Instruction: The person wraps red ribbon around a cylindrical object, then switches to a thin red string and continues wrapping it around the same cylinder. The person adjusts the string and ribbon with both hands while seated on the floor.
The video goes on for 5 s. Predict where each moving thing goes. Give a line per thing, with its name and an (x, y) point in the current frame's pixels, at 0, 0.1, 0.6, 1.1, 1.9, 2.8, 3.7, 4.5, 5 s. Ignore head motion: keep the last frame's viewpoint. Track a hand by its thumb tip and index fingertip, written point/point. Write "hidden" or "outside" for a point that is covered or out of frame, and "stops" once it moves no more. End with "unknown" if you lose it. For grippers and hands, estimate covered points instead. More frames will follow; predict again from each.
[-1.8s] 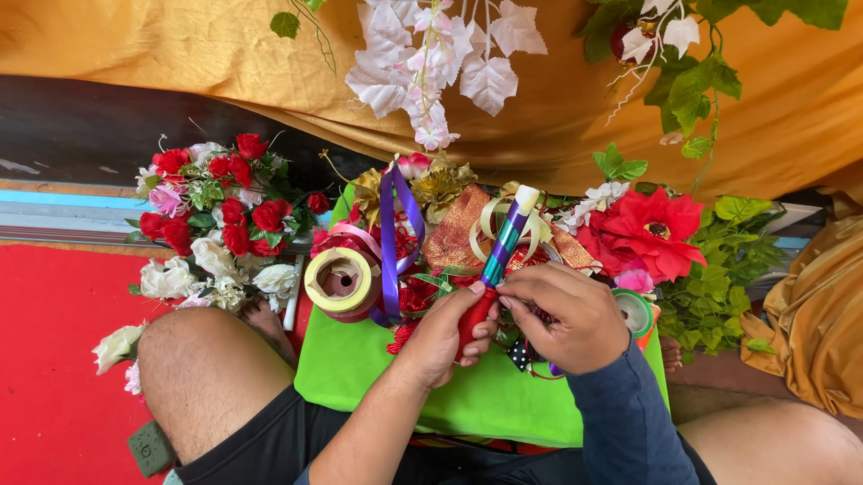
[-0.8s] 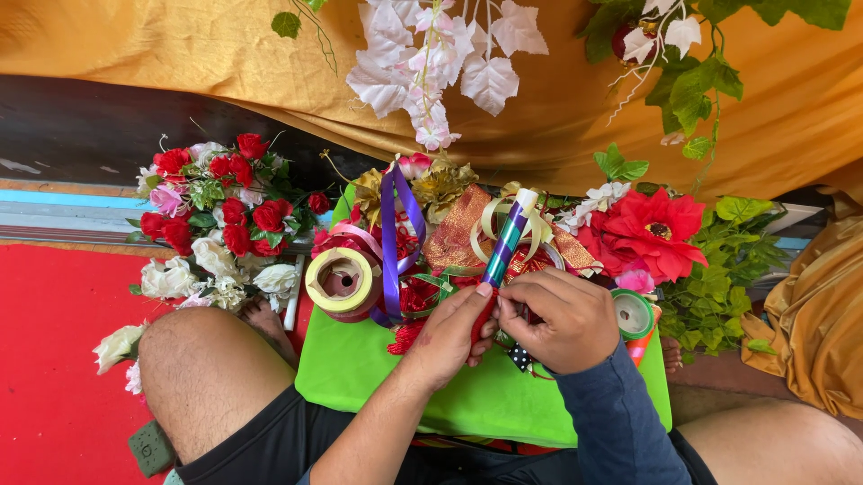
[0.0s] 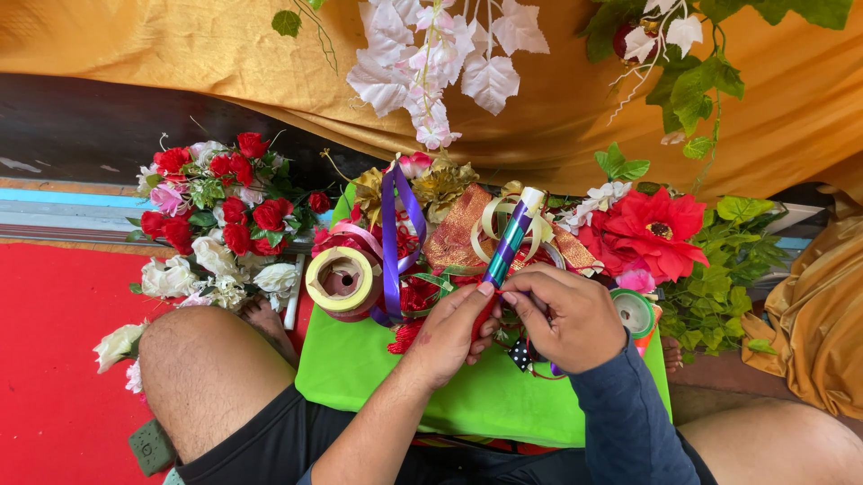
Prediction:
left hand: (489, 283)/(501, 311) (489, 282)/(500, 311) (487, 281)/(499, 313) (486, 281)/(499, 313) (485, 278)/(493, 315) (488, 283)/(498, 316) (488, 281)/(494, 318) (483, 277)/(494, 314) (472, 280)/(500, 278)

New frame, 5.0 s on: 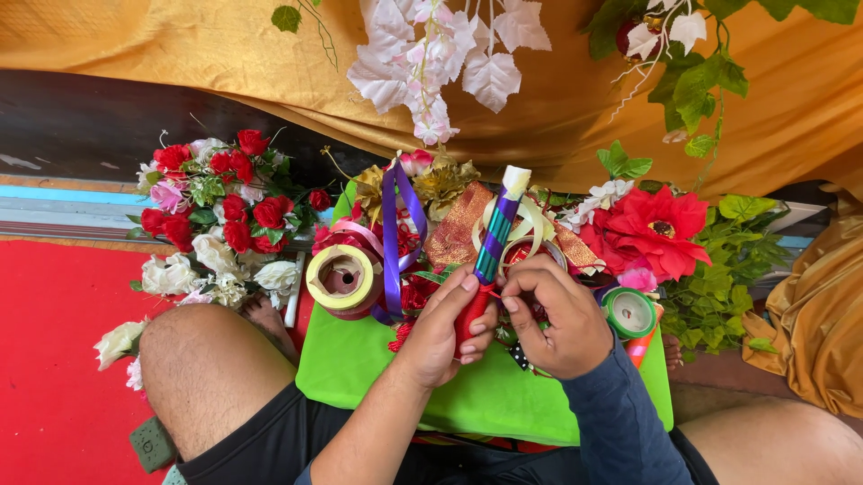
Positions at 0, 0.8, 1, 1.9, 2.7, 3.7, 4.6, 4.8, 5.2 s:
ribbon-wrapped white tube with red end: (488, 261) (485, 260) (484, 261) (481, 261) (487, 262) (477, 263) (514, 272) (515, 274) (534, 268)
left hand: (473, 278)/(500, 277) (467, 284)/(489, 275) (464, 283)/(494, 279) (471, 287)/(489, 284) (468, 286)/(491, 286) (474, 295)/(497, 288) (494, 308)/(520, 293) (504, 311)/(520, 297) (493, 297)/(500, 277)
right hand: (509, 293)/(507, 292) (503, 299)/(505, 301) (505, 298)/(506, 297) (496, 293)/(503, 308) (493, 297)/(498, 309) (497, 300)/(499, 308) (543, 281)/(533, 240) (537, 277)/(522, 245) (527, 281)/(535, 248)

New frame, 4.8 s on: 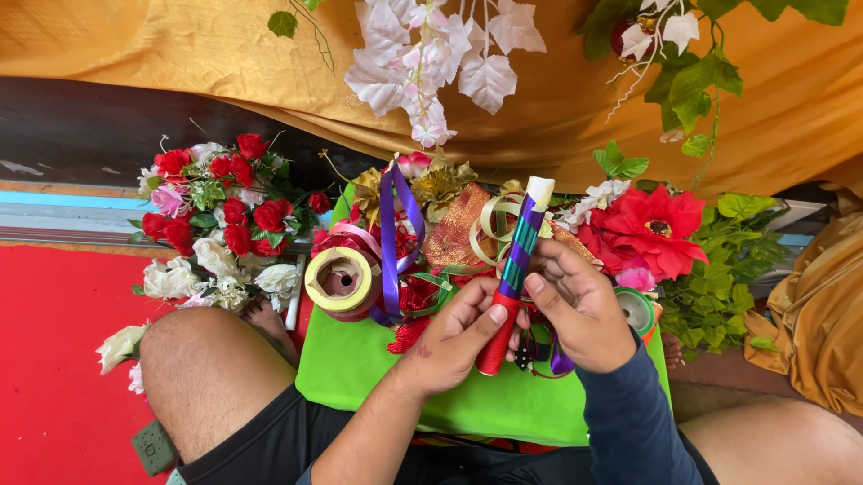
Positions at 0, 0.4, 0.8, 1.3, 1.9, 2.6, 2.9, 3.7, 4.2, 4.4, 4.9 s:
ribbon-wrapped white tube with red end: (514, 275) (532, 269) (490, 298) (455, 284) (437, 287) (475, 302) (491, 324) (459, 291) (459, 290) (455, 294) (438, 301)
thin red string: hidden hidden hidden (542, 312) (542, 312) (542, 312) (542, 312) (542, 312) (562, 294) (583, 288) (697, 295)
left hand: (502, 312)/(519, 297) (491, 298)/(499, 278) (475, 284)/(492, 265) (451, 284)/(455, 264) (425, 286)/(444, 265) (511, 323)/(508, 294) (525, 346)/(529, 315) (493, 306)/(494, 287) (488, 307)/(492, 279) (493, 312)/(490, 284) (479, 317)/(474, 297)
right hand: (535, 278)/(520, 246) (526, 281)/(533, 248) (504, 308)/(517, 281) (621, 277)/(622, 259) (529, 343)/(541, 348) (555, 334)/(552, 312) (529, 361)/(520, 336) (603, 275)/(602, 264) (585, 277)/(579, 265) (608, 277)/(595, 254) (862, 325)/(852, 299)

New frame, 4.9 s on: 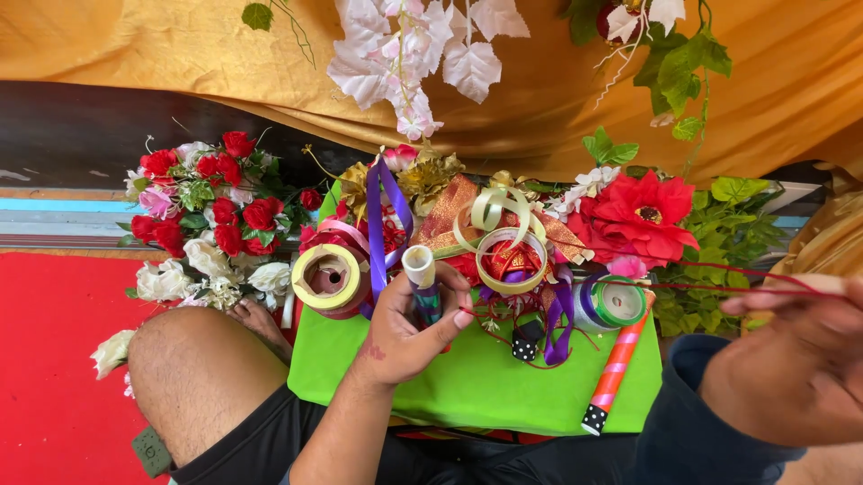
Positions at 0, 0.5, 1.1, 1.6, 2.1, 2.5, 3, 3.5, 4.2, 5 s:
ribbon-wrapped white tube with red end: (426, 296) (426, 315) (487, 346) (482, 333) (432, 318) (424, 312) (414, 305) (401, 293) (422, 292) (410, 302)
thin red string: (681, 284) (577, 298) (547, 411) (531, 363) (475, 334) (457, 310) (437, 294) (439, 290) (445, 281) (429, 287)
thin roll of pale tape: (511, 260) (511, 260) (511, 260) (511, 260) (511, 260) (516, 290) (514, 288) (634, 220) (465, 286) (321, 342)
left hand: (468, 311)/(463, 291) (478, 346)/(462, 315) (518, 377)/(540, 325) (525, 372)/(511, 346) (468, 323)/(469, 316) (458, 308)/(471, 311) (446, 298)/(459, 299) (428, 281)/(422, 279) (458, 283)/(460, 282) (447, 294)/(452, 285)
right hand: (852, 308)/(843, 282) (669, 309)/(657, 282) (534, 387)/(512, 372) (532, 323)/(515, 321) (559, 293)/(561, 284) (529, 335)/(525, 308) (529, 323)/(527, 317) (669, 273)/(657, 265) (434, 437)/(413, 420) (486, 409)/(485, 395)

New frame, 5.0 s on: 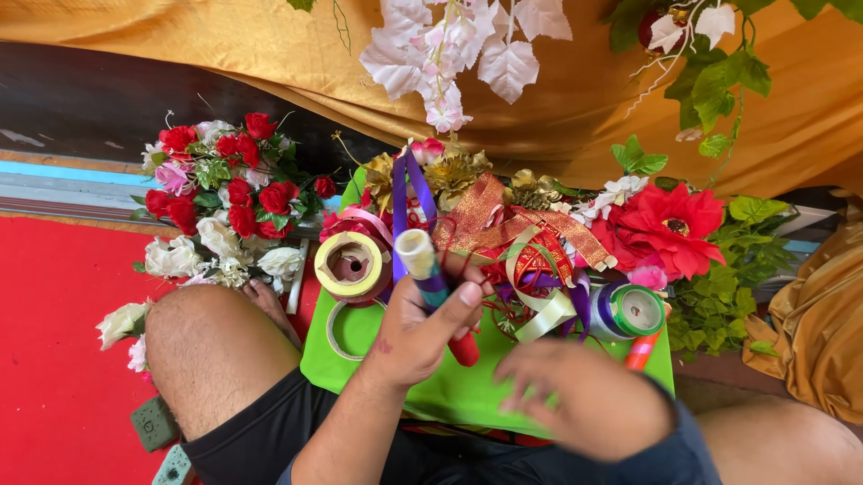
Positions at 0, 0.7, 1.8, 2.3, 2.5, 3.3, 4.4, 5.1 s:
ribbon-wrapped white tube with red end: (436, 295) (385, 295) (321, 393) (328, 383) (341, 377) (425, 298) (438, 288) (433, 284)
thin red string: (472, 280) (427, 288) (383, 373) (379, 368) (386, 353) (468, 316) (526, 316) (495, 230)
curled pale yellow ribbon: (538, 283) (732, 238) (532, 220) (532, 220) (532, 220) (532, 220) (532, 220) (524, 183)
red and gold patterned ribbon: (564, 236) (564, 236) (564, 236) (564, 236) (551, 257) (538, 257) stops
left hand: (475, 290)/(479, 282) (417, 292)/(411, 289) (351, 439)/(373, 451) (360, 420)/(379, 434) (373, 409)/(393, 415) (463, 281)/(469, 280) (474, 280)/(482, 262) (466, 272)/(474, 256)
right hand: (502, 408)/(500, 394) (703, 242)/(697, 240) (548, 302)/(546, 292) (536, 271)/(531, 269) (521, 246)/(525, 238) (462, 354)/(463, 351) (600, 263)/(604, 219) (505, 212)/(502, 219)

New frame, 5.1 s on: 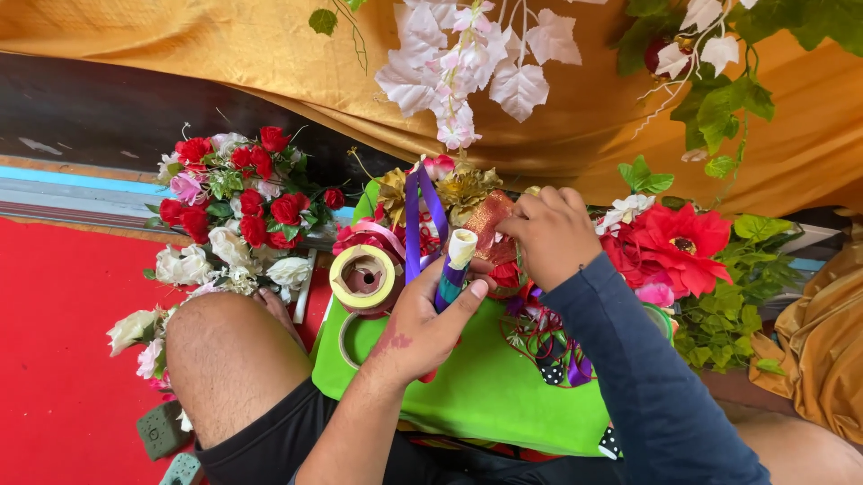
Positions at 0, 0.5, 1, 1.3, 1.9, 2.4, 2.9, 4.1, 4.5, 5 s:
ribbon-wrapped white tube with red end: (446, 294) (450, 296) (457, 294) (458, 294) (453, 292) (435, 287) (432, 286) (435, 280) (460, 297) (495, 321)
thin red string: (506, 242) (529, 228) (563, 183) (544, 232) (487, 280) (543, 289) (572, 305) (660, 296) (623, 287) (631, 282)
curled pale yellow ribbon: (534, 197) (559, 218) (543, 215) (531, 226) (548, 218) stops
black polka-dot ribbon piece: (552, 366) (552, 366) (552, 366) (552, 366) (552, 366) (552, 366) (552, 366) (600, 327) (574, 328) (531, 350)
left hand: (479, 283)/(486, 267) (482, 283)/(489, 269) (497, 285)/(500, 265) (506, 280)/(504, 255) (483, 268)/(487, 244) (465, 263)/(469, 232) (462, 264)/(468, 237) (468, 262)/(459, 232) (516, 296)/(497, 270) (533, 328)/(532, 308)
right hand: (514, 225)/(511, 232) (540, 212)/(542, 205) (581, 160)/(582, 150) (540, 192)/(537, 183) (502, 264)/(480, 253) (542, 331)/(567, 329) (567, 328)/(575, 326) (724, 286)/(736, 285) (651, 282)/(658, 283) (675, 267)/(673, 275)

